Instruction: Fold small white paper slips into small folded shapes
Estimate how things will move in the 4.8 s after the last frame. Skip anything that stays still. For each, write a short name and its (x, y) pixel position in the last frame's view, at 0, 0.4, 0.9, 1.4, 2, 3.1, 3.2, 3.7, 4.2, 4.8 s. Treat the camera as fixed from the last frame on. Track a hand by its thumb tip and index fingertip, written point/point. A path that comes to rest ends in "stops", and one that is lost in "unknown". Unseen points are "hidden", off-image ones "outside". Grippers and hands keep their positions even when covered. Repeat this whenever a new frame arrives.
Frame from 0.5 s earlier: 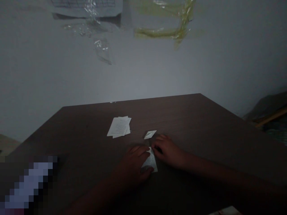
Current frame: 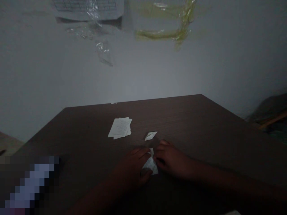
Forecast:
small white printed paper slip: (151, 162) (150, 163) (150, 165) (151, 164) (150, 163) (150, 168) stops
left hand: (146, 172)/(152, 157) (145, 174)/(152, 157) (147, 178)/(155, 160) (148, 177)/(154, 160) (148, 178)/(152, 159) (148, 179)/(155, 163) (149, 181)/(155, 163) (148, 182)/(154, 162) stops
right hand: (155, 161)/(156, 165) (156, 175)/(147, 175) (160, 173)/(157, 166) (157, 173)/(157, 164) (157, 168)/(157, 159) (159, 184)/(153, 165) (159, 185)/(153, 165) (157, 168)/(156, 154) (157, 157)/(157, 146) (155, 157)/(156, 146)

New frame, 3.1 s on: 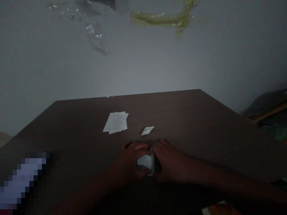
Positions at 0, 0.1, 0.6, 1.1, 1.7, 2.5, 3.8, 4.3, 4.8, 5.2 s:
left hand: (144, 173)/(152, 157) (145, 174)/(152, 157) (144, 175)/(151, 157) (144, 174)/(151, 154) (144, 174)/(151, 155) (145, 173)/(151, 154) (145, 174)/(151, 154) (145, 174)/(151, 154) (146, 174)/(151, 153) (144, 168)/(149, 151)
right hand: (155, 177)/(149, 159) (154, 178)/(149, 159) (153, 162)/(152, 148) (154, 151)/(154, 141) (152, 152)/(153, 140) (154, 151)/(153, 140) (156, 165)/(154, 153) (154, 165)/(152, 152) (153, 146)/(155, 140) (156, 148)/(151, 146)

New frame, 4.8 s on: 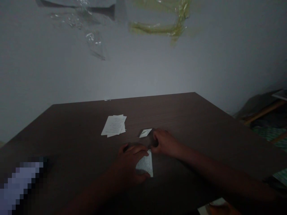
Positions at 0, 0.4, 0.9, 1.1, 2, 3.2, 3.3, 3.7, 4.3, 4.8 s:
small white printed paper slip: (145, 164) (145, 160) (144, 160) (143, 160) (145, 158) (144, 158) (145, 156) (145, 151) (147, 153) (146, 155)
left hand: (144, 177)/(149, 156) (142, 171)/(147, 153) (142, 168)/(146, 149) (141, 166)/(146, 150) (142, 167)/(147, 144) (134, 168)/(140, 169) (137, 169)/(141, 168) (135, 163)/(143, 156) (134, 164)/(145, 157) (134, 166)/(142, 163)
right hand: (151, 148)/(153, 143) (154, 150)/(149, 148) (151, 155)/(148, 154) (149, 154)/(148, 156) (145, 152)/(151, 149) (150, 156)/(149, 159) (150, 155)/(150, 158) (151, 158)/(148, 161) (151, 157)/(148, 160) (149, 162)/(146, 163)

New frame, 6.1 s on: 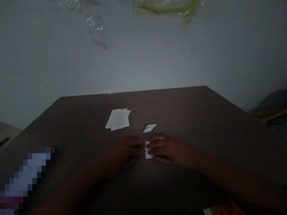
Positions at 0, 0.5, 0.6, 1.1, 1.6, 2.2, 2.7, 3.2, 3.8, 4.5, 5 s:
left hand: (132, 158)/(144, 158) (131, 160)/(147, 155) (131, 159)/(147, 157) (131, 160)/(147, 157) (131, 158)/(146, 159) (132, 154)/(146, 149) (133, 153)/(145, 147) (142, 153)/(146, 150) (144, 154)/(147, 149) (144, 154)/(146, 150) (147, 156)/(151, 152)
right hand: (153, 158)/(147, 156) (154, 160)/(147, 160) (154, 160)/(146, 160) (154, 160)/(146, 160) (154, 160)/(146, 160) (154, 159)/(146, 160) (153, 160)/(146, 160) (153, 155)/(149, 157) (153, 151)/(152, 152) (154, 149)/(152, 149) (156, 147)/(153, 146)

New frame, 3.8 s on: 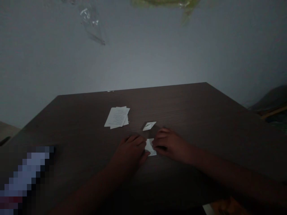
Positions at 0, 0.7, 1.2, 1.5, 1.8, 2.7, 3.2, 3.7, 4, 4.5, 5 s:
left hand: (144, 152)/(146, 147) (144, 152)/(146, 148) (146, 154)/(151, 150) (147, 157)/(151, 152) (147, 157)/(151, 151) (147, 158)/(150, 152) (147, 158)/(150, 152) stops
right hand: (153, 149)/(152, 150) (153, 147)/(151, 147) (156, 145)/(152, 144) (155, 151)/(153, 144) (158, 141)/(157, 133) (156, 149)/(156, 140) (156, 153)/(155, 141) (155, 153)/(155, 142) (156, 155)/(155, 144) (156, 157)/(155, 145) (156, 149)/(156, 140)

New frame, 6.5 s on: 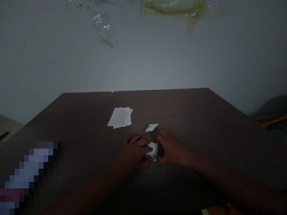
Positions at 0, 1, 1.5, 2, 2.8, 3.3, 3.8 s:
left hand: (148, 159)/(152, 154) (145, 157)/(150, 153) (145, 158)/(151, 152) (145, 160)/(152, 153) (147, 160)/(150, 154) (141, 160)/(150, 154) (143, 158)/(149, 153)
right hand: (158, 154)/(159, 146) (156, 148)/(158, 140) (157, 146)/(159, 139) (156, 151)/(157, 143) (158, 146)/(158, 140) (157, 147)/(158, 141) (155, 144)/(156, 141)

